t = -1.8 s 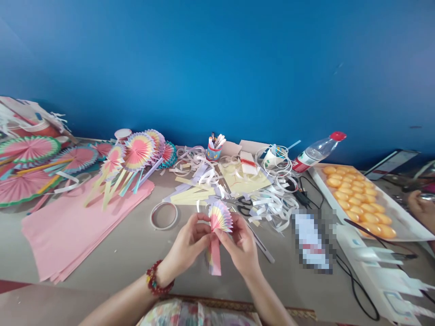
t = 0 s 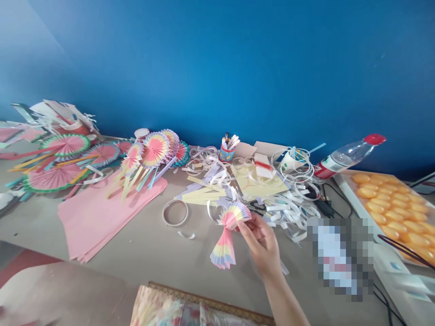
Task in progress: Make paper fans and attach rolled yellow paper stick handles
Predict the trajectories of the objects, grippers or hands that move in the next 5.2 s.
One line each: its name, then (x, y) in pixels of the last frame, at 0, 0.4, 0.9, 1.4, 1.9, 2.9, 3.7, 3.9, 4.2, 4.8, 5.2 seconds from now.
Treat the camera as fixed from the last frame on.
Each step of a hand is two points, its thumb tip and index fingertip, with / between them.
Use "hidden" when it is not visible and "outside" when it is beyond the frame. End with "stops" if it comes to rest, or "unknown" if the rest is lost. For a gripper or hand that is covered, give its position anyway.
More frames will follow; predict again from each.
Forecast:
pleated pink, yellow and purple paper fan: (227, 229) (226, 230) (224, 233) (220, 234) (218, 230) stops
right hand: (240, 221)/(238, 219) (237, 223)/(234, 223) (231, 228)/(231, 228) (233, 226)/(238, 235) (228, 232)/(222, 230) (228, 232)/(224, 233) (230, 232)/(225, 235) stops

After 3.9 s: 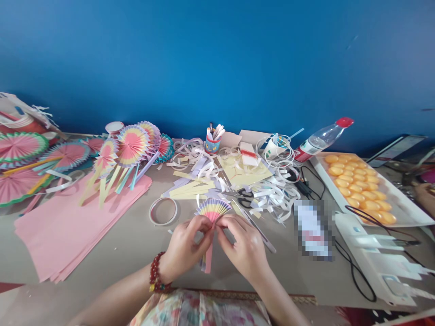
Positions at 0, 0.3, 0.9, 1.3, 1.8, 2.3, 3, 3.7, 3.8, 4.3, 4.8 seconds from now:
left hand: (209, 230)/(210, 229) (209, 231)/(211, 229) (209, 232)/(211, 229) (209, 231)/(211, 228) (208, 231)/(212, 228) (209, 230)/(212, 230) (208, 229)/(211, 229) (208, 229)/(209, 225) (207, 227)/(208, 224) (205, 223)/(204, 220) (206, 218)/(203, 217)
right hand: (222, 226)/(219, 231) (222, 225)/(218, 229) (223, 226)/(218, 230) (224, 224)/(219, 231) (223, 226)/(219, 231) (222, 225)/(218, 230) (222, 226)/(219, 231) (226, 227)/(222, 235) (227, 231)/(225, 239) (274, 223)/(279, 233) (254, 220)/(250, 215)

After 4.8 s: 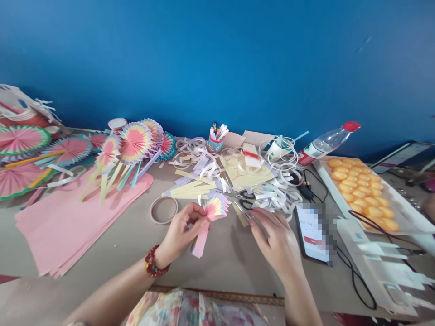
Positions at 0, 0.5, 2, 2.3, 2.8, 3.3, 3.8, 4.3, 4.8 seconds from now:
right hand: (255, 222)/(251, 217) (221, 246)/(216, 241) (224, 242)/(212, 236) (225, 242)/(213, 235) (226, 249)/(219, 243) (233, 239)/(227, 241) (234, 237)/(229, 240) (237, 235)/(233, 239) (238, 235)/(232, 238)

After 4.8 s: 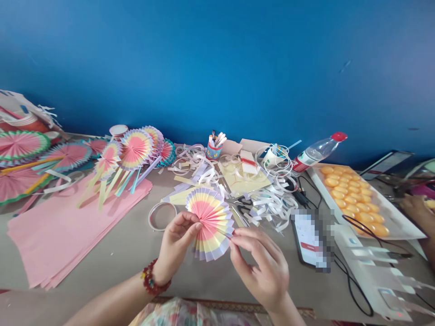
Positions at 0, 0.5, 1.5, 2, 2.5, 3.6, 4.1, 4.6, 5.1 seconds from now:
pleated pink, yellow and purple paper fan: (207, 223) (207, 222) (206, 221) (209, 228) (208, 238) (214, 243) stops
left hand: (200, 221)/(198, 222) (200, 222)/(197, 223) (199, 221)/(196, 222) (202, 237)/(209, 235) (207, 244)/(217, 243) (212, 241)/(213, 244) stops
right hand: (238, 241)/(232, 243) (237, 240)/(233, 245) (236, 243)/(229, 246) (238, 243)/(231, 247) (235, 249)/(227, 253) (238, 245)/(234, 255) (243, 245)/(240, 254) stops

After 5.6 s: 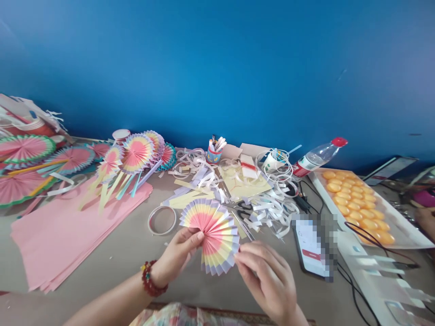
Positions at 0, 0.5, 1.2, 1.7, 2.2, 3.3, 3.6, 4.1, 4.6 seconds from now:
left hand: (202, 232)/(209, 239) (198, 229)/(197, 229) (199, 227)/(202, 230) (202, 228)/(202, 238) (205, 231)/(210, 227) (200, 225)/(201, 226) (198, 222)/(199, 224) (197, 219)/(196, 221) (207, 231)/(207, 225)
right hand: (246, 258)/(238, 260) (237, 253)/(237, 248) (239, 248)/(231, 249) (242, 248)/(239, 247) (224, 226)/(224, 216) (221, 225)/(216, 220) (221, 226)/(218, 220) (222, 225)/(219, 222) (228, 221)/(222, 221)

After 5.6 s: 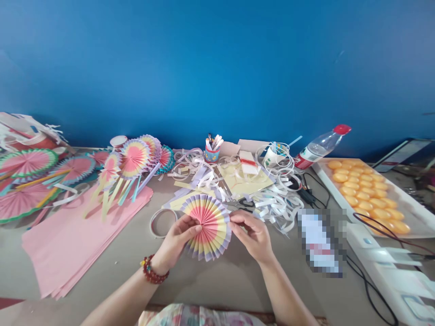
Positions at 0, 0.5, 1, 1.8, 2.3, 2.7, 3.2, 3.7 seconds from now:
pleated pink, yellow and purple paper fan: (205, 226) (205, 225) (201, 222) (206, 215) (207, 220) (210, 221) (205, 232) (185, 204)
left hand: (202, 225)/(202, 220) (201, 227)/(202, 219) (202, 225)/(202, 214) (172, 219)/(195, 209) (191, 220)/(194, 212) (194, 223)/(196, 210) (189, 214)/(202, 207) (169, 210)/(172, 197)
right hand: (231, 223)/(231, 226) (227, 225)/(227, 227) (220, 230)/(215, 218) (229, 234)/(218, 226) (239, 221)/(241, 200) (225, 229)/(222, 222) (224, 239)/(219, 234) (220, 224)/(216, 224)

